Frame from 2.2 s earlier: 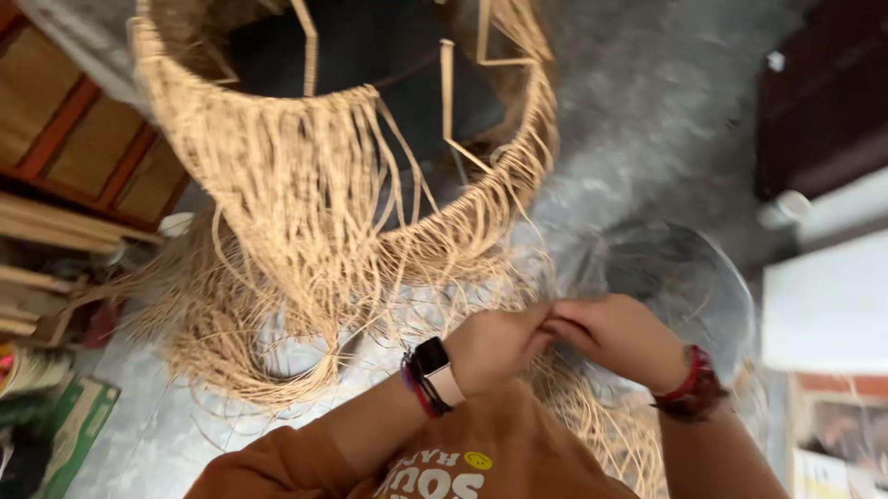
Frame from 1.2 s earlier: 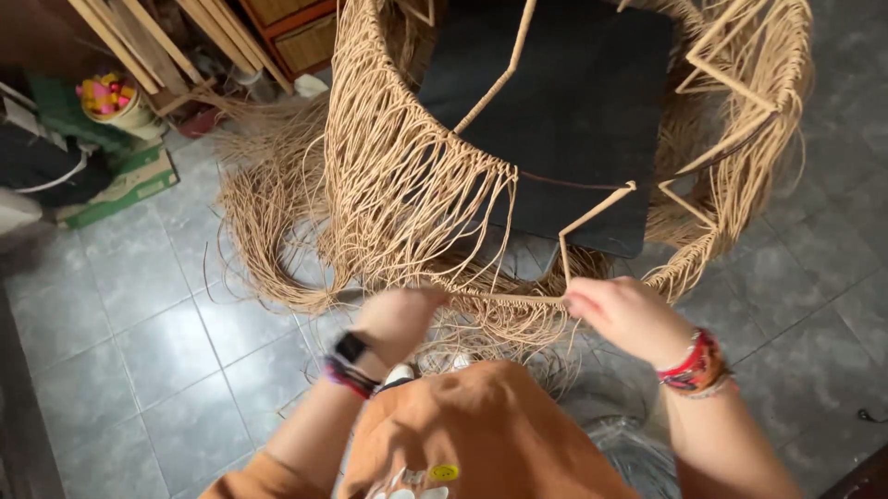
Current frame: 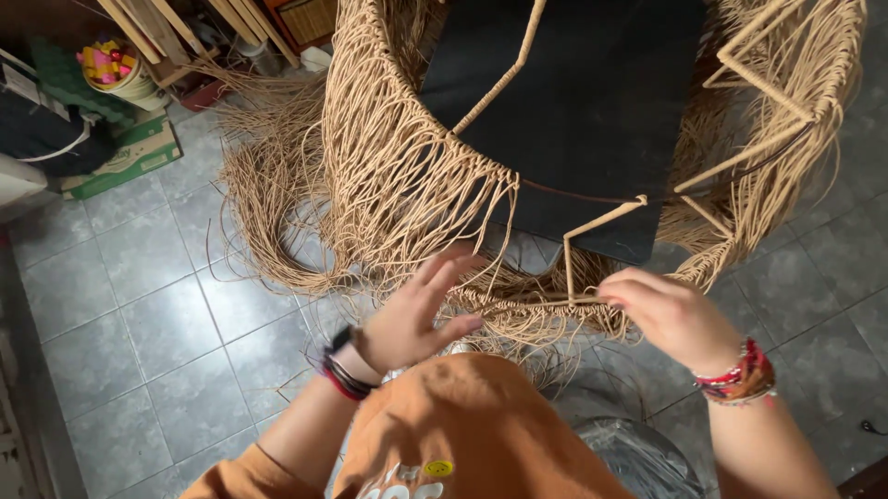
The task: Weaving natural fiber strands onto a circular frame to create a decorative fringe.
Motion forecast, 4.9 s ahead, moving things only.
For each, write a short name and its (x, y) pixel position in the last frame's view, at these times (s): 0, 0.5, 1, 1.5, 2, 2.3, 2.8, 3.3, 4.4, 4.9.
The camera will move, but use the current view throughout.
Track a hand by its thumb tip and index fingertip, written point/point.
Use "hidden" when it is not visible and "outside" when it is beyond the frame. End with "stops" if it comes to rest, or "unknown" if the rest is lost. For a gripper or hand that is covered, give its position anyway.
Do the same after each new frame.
tan fiber strand: (562, 301) (535, 177) (562, 218) (578, 221) (560, 223) (556, 223) (544, 234) (546, 236) (545, 238) (535, 235)
left hand: (482, 321)/(485, 258) (530, 230)/(545, 218) (553, 246)/(550, 252) (566, 219)/(569, 216) (550, 251)/(551, 242) (554, 268)/(540, 270) (534, 262)/(543, 257) (550, 269)/(560, 271) (551, 345)/(546, 349) (544, 262)/(551, 273)
right hand: (618, 306)/(602, 296) (567, 178)/(561, 173) (573, 231)/(588, 187) (577, 246)/(579, 242) (571, 241)/(557, 240) (559, 237)/(553, 234) (559, 237)/(553, 232) (558, 238)/(546, 228) (549, 238)/(537, 225) (540, 240)/(528, 226)

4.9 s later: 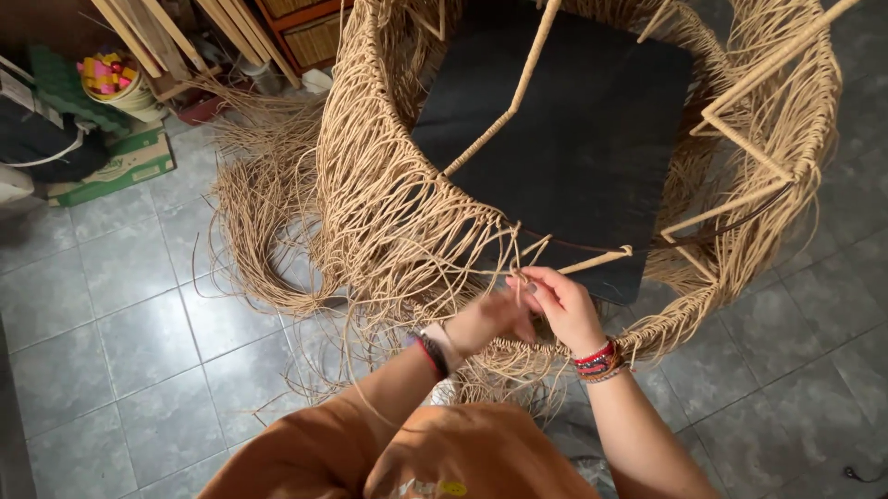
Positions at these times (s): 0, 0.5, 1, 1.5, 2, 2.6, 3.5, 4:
tan fiber strand: (519, 279) (513, 284) (507, 287) (499, 272) (494, 275) (484, 146) (541, 269) (511, 248)
left hand: (527, 306)/(534, 317) (497, 377)/(498, 382) (503, 348)/(500, 357) (510, 315)/(517, 317) (436, 363)/(429, 358) (500, 174)/(495, 207) (519, 289)/(535, 289) (530, 315)/(524, 313)
right hand: (524, 285)/(512, 270) (522, 281)/(508, 268) (516, 278)/(501, 265) (506, 276)/(495, 267) (501, 279)/(491, 266) (529, 284)/(519, 277) (501, 331)/(495, 335) (527, 241)/(524, 233)

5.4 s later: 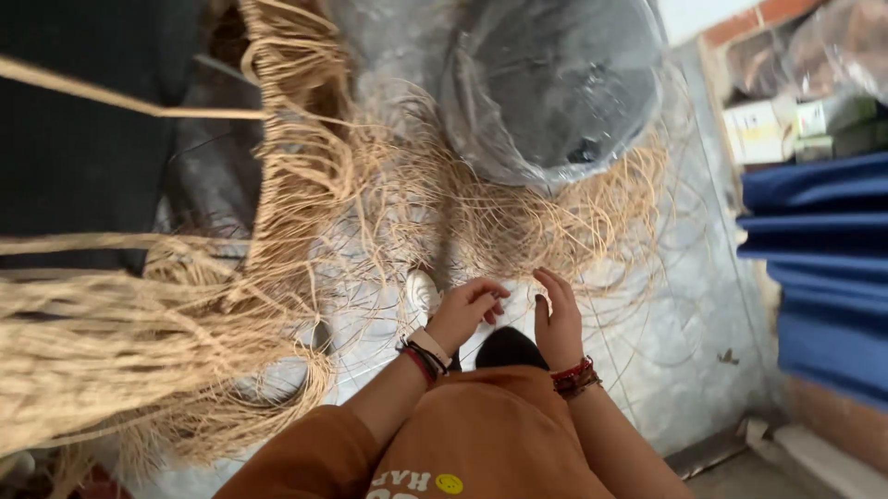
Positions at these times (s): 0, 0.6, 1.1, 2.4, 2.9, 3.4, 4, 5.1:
tan fiber strand: hidden hidden hidden (709, 421) (759, 414) (840, 448) (865, 361) outside
tangled bundle of loose fiber strands: (520, 222) (520, 222) (535, 231) (631, 280) (661, 270) (657, 220) (745, 252) (740, 310)
left hand: (491, 299)/(507, 291) (521, 277)/(526, 273) (527, 282)/(537, 303) (670, 321)/(677, 319) (781, 475)/(802, 487) (690, 282)/(687, 278) (886, 381)/outside (806, 307)/(820, 303)
right hand: (540, 295)/(533, 271) (549, 270)/(551, 265) (549, 264)/(540, 268) (754, 464)/(728, 452) (739, 339)/(720, 323) (858, 418)/(823, 409) (821, 308)/(808, 314) outside

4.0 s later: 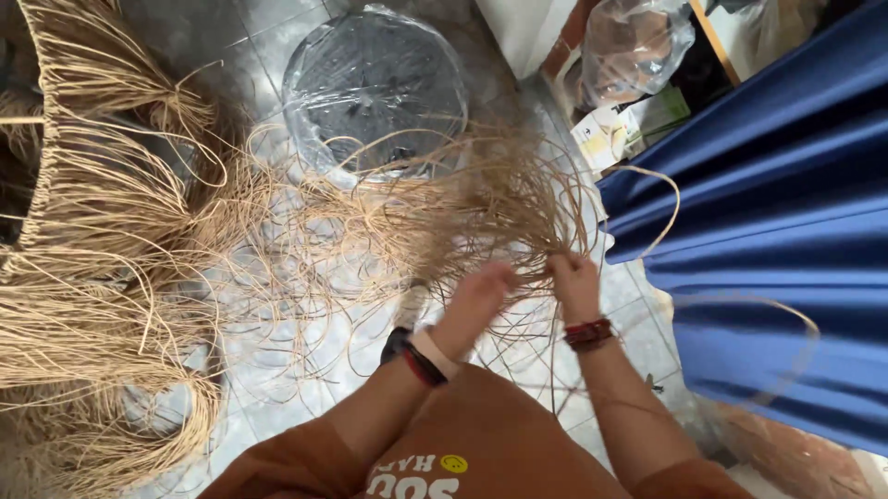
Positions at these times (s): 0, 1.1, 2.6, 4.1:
tan fiber strand: (597, 312) (598, 391) (547, 283) (526, 253)
tangled bundle of loose fiber strands: (479, 215) (457, 271) (407, 231) (428, 287)
left hand: (506, 292)/(520, 286) (487, 246)/(496, 240) (416, 270)/(458, 274) (476, 301)/(491, 297)
right hand: (546, 260)/(543, 270) (557, 342)/(551, 326) (481, 206)/(495, 217) (469, 252)/(455, 240)

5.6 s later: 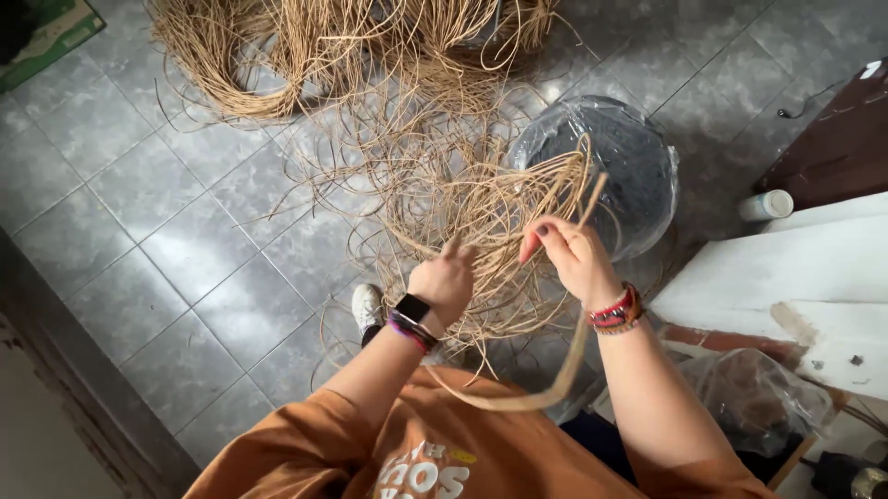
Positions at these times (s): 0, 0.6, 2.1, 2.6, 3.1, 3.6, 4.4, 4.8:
tan fiber strand: (562, 367) (536, 335) (508, 281) (465, 254) (554, 196) (525, 325) (544, 297) (540, 283)
tangled bundle of loose fiber strands: (493, 243) (496, 245) (542, 272) (522, 254) (486, 235) (503, 254) (512, 265) (512, 263)
left hand: (475, 278)/(481, 259) (522, 260)/(518, 265) (514, 280)/(511, 293) (455, 244)/(449, 246) (488, 215)/(491, 218) (521, 346)/(527, 365) (519, 293)/(522, 293) (518, 292)/(517, 277)
right hand: (535, 225)/(521, 247) (538, 291)/(543, 278) (564, 301)/(571, 297) (552, 292)/(554, 296) (578, 284)/(580, 281) (527, 258)/(529, 260) (561, 294)/(547, 300) (561, 284)/(551, 293)

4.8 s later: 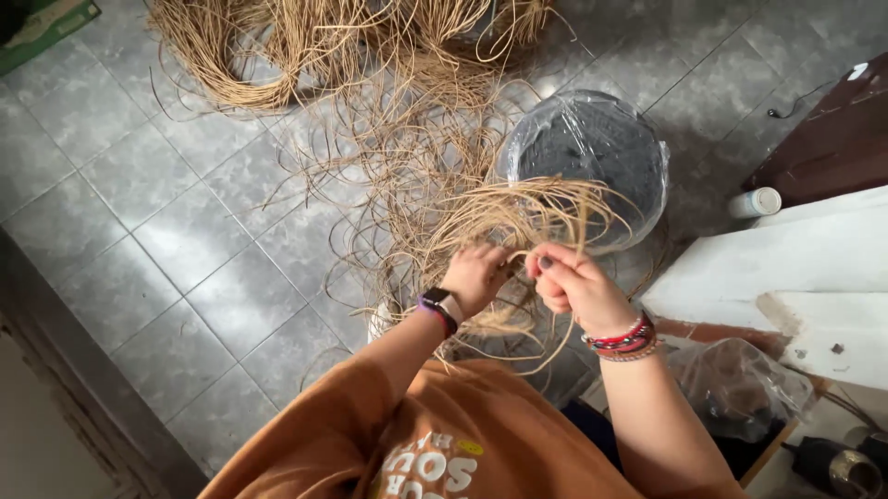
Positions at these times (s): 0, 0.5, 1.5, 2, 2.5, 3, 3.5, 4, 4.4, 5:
tan fiber strand: (524, 255) (547, 243) (518, 297) (524, 306) (531, 307) (536, 294) (546, 274) (489, 286) (485, 312) (410, 283)
tangled bundle of loose fiber strands: (499, 243) (438, 256) (416, 214) stops
left hand: (505, 271)/(504, 256) (468, 278)/(464, 282) (501, 294)/(506, 288) (510, 282)/(515, 275) (524, 284)/(530, 279) (480, 254)/(474, 237) (415, 283)/(446, 262) (436, 288)/(449, 281) (473, 330)/(475, 254) (415, 299)/(407, 224)
right hand: (544, 256)/(535, 265) (579, 258)/(566, 270) (540, 306)/(540, 319) (531, 313)/(526, 335) (525, 326)/(535, 354) (563, 306)/(557, 302) (660, 315)/(644, 317) (528, 299)/(530, 304) (533, 312)/(526, 311) (423, 274)/(417, 277)

